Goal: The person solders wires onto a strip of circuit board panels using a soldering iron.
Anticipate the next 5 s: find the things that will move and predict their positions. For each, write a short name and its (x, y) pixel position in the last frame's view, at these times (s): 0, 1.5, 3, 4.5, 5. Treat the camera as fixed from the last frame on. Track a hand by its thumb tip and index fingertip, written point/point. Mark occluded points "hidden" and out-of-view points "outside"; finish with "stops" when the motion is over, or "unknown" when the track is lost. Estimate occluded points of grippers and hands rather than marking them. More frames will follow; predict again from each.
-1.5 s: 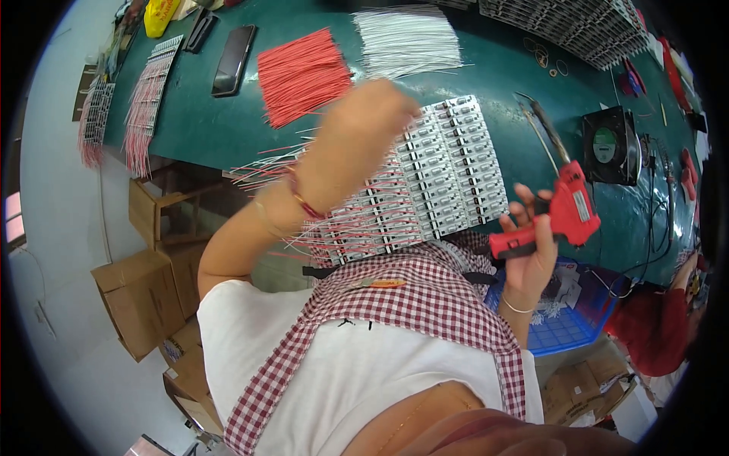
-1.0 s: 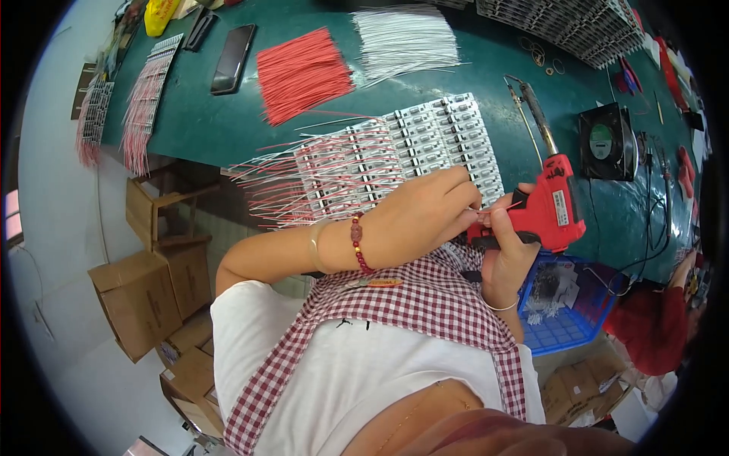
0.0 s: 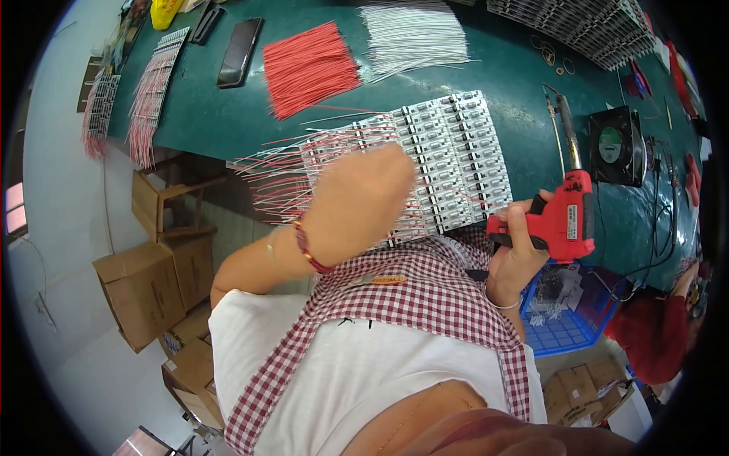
red soldering gun: (566, 219) hidden (547, 213) (536, 198) (534, 211)
small bunch of white wires: hidden (439, 17) (368, 93) (378, 110) (377, 108)
left hand: (400, 174)/(397, 171) (432, 21)/(428, 22) (409, 102)/(418, 97) (418, 118)/(430, 108) (416, 114)/(431, 104)

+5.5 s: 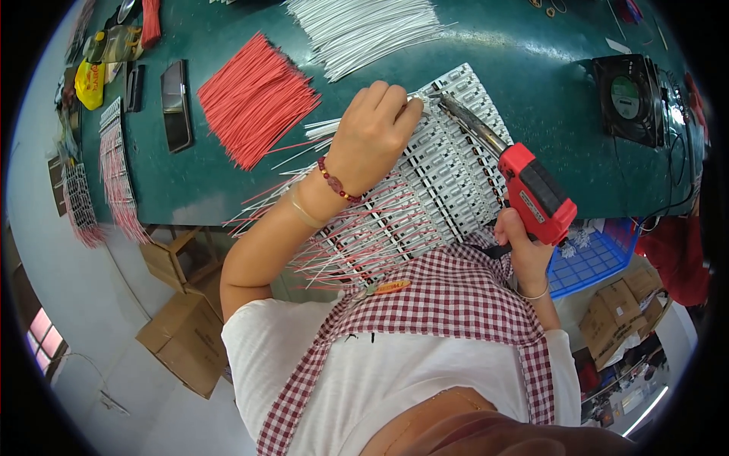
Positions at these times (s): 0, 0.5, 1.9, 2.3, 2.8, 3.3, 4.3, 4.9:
red soldering gun: (532, 194) (537, 198) (534, 210) (534, 210) (549, 215) (532, 219) (539, 221) (540, 231)
small bunch of white wires: (353, 121) (353, 122) (360, 130) (360, 131) (361, 126) (370, 139) (371, 138) (380, 148)
left hand: (405, 121)/(413, 106) (401, 120)/(419, 105) (412, 134)/(420, 117) (411, 131)/(423, 116) (411, 130)/(419, 113) (420, 143)/(428, 126) (422, 140)/(433, 125) (429, 153)/(439, 134)
right hand: (501, 213)/(504, 200) (502, 217)/(509, 201) (498, 228)/(506, 206) (501, 226)/(506, 207) (520, 228)/(521, 200) (499, 237)/(506, 217) (508, 234)/(514, 210) (511, 245)/(512, 224)

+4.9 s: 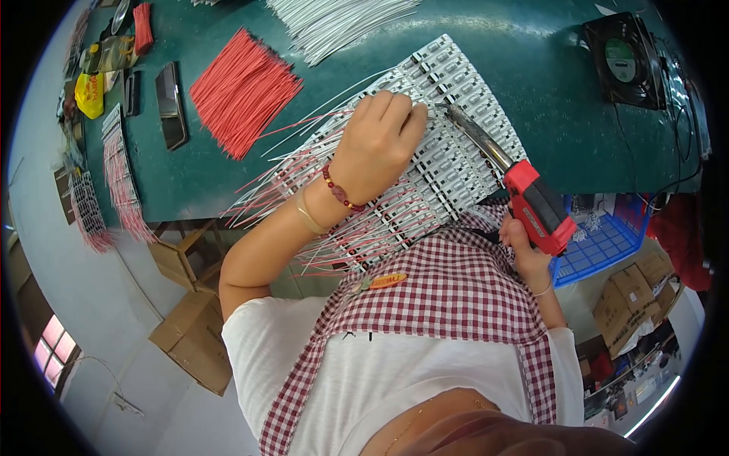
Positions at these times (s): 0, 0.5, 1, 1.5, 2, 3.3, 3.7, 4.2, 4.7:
red soldering gun: (536, 207) (542, 209) (540, 212) (535, 206) (549, 211) (544, 225) (540, 223) (543, 224) (536, 224)
small bunch of white wires: (359, 132) (358, 132) (358, 130) (360, 131) (361, 133) (376, 147) stops
left hand: (411, 133)/(419, 112) (411, 131)/(415, 114) (410, 129)/(416, 110) (413, 130)/(416, 113) (412, 131)/(417, 113) (423, 146)/(439, 124) stops
right hand: (507, 223)/(508, 202) (506, 226)/(509, 205) (506, 229)/(509, 205) (498, 223)/(502, 206) (515, 226)/(519, 200) (511, 239)/(514, 224) stops

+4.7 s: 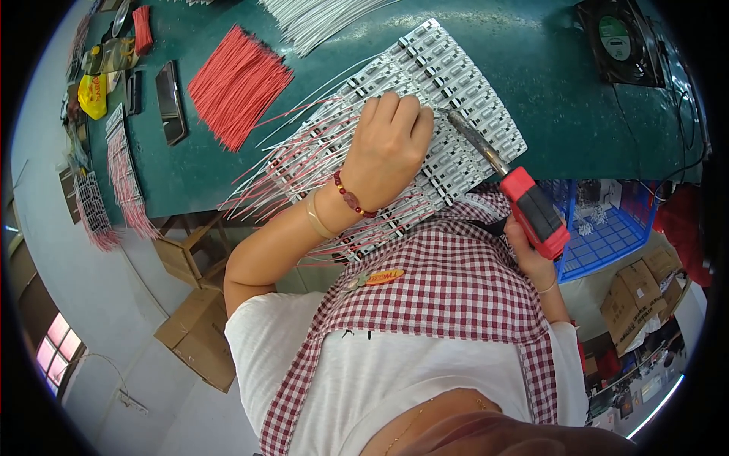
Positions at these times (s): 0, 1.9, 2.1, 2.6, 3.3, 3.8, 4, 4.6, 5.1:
red soldering gun: (532, 211) (656, 211) (593, 212) (541, 214) (558, 216) (553, 224) (548, 222) (561, 230) (556, 234)
small bunch of white wires: (367, 137) (381, 143) (383, 142) (384, 144) (388, 142) (393, 150) (393, 151) (397, 154) (404, 155)
left hand: (414, 131)/(428, 113) (428, 137)/(444, 120) (422, 138)/(441, 120) (427, 141)/(433, 125) (428, 136)/(440, 120) (436, 146)/(452, 127) (433, 145)/(451, 127) (435, 148)/(450, 132) (443, 151)/(457, 136)
right hand: (503, 226)/(509, 209) (646, 215)/(646, 179) (567, 228)/(568, 194) (512, 226)/(518, 211) (524, 220)/(529, 211) (524, 237)/(526, 217) (519, 235)/(522, 217) (526, 241)/(529, 226) (521, 247)/(524, 232)

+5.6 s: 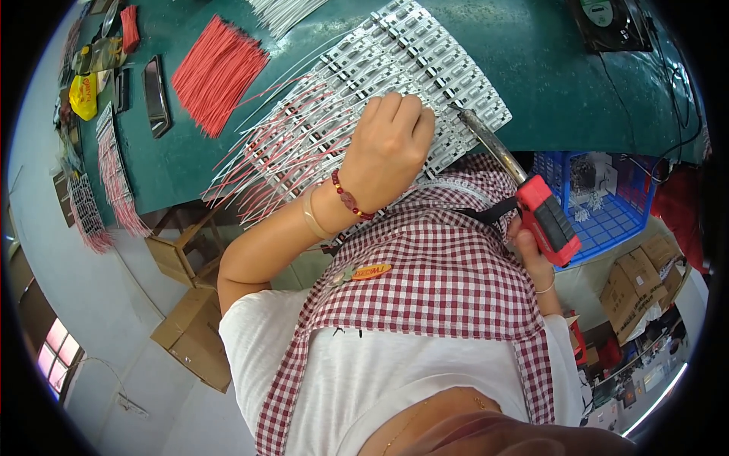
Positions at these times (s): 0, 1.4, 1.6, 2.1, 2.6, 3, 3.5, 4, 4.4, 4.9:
red soldering gun: (546, 218) (550, 230) (546, 233) (544, 233) (544, 239) (547, 242) (582, 213) (589, 166) (575, 115) (576, 113)
small bunch of white wires: (375, 138) (386, 144) (393, 152) (394, 152) (400, 159) (401, 158) (372, 126) (329, 14) hidden hidden
left hand: (417, 130)/(429, 115) (423, 143)/(438, 126) (430, 150)/(447, 133) (434, 149)/(449, 133) (442, 159)/(451, 143) (443, 157)/(449, 146) (414, 117)/(405, 116) (370, 35)/(356, 14) (436, 184)/(448, 119) (231, 57)/(221, 50)
right hand: (510, 230)/(512, 218) (514, 243)/(517, 228) (512, 245)/(514, 233) (510, 246)/(513, 235) (513, 249)/(515, 238) (513, 252)/(515, 242) (564, 227)/(552, 193) (584, 182)/(558, 151) (575, 128)/(541, 107) unknown

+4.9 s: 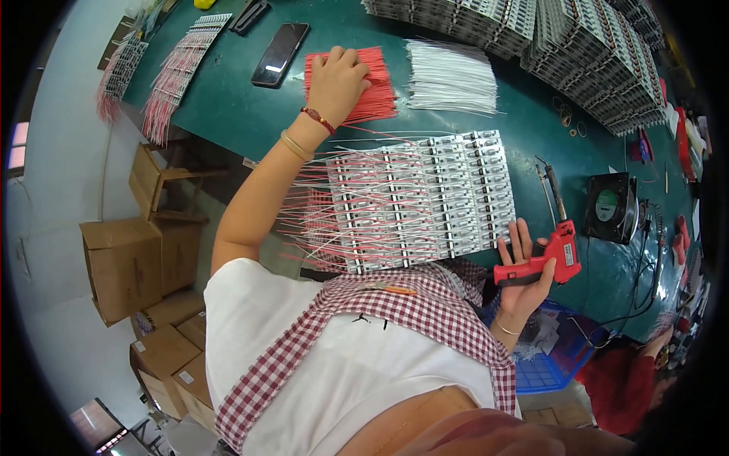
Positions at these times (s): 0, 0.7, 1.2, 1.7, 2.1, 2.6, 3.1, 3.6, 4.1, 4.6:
red soldering gun: (557, 258) (559, 256) (558, 254) (558, 253) (558, 252) (558, 252) (565, 257) (572, 263) (534, 228) (531, 239)
small bunch of red wires: hidden (357, 69) (368, 55) (358, 61) (348, 43) (414, 85) (418, 97) (418, 133) (422, 144) (421, 146)
left hand: (365, 82)/(364, 71) (371, 71)/(373, 68) (368, 57)/(384, 52) (373, 73)/(370, 67) (351, 44)/(352, 43) (421, 86)/(432, 89) (420, 84)/(430, 81) (446, 134)/(457, 131) (449, 152)/(459, 143) (448, 150)/(461, 144)

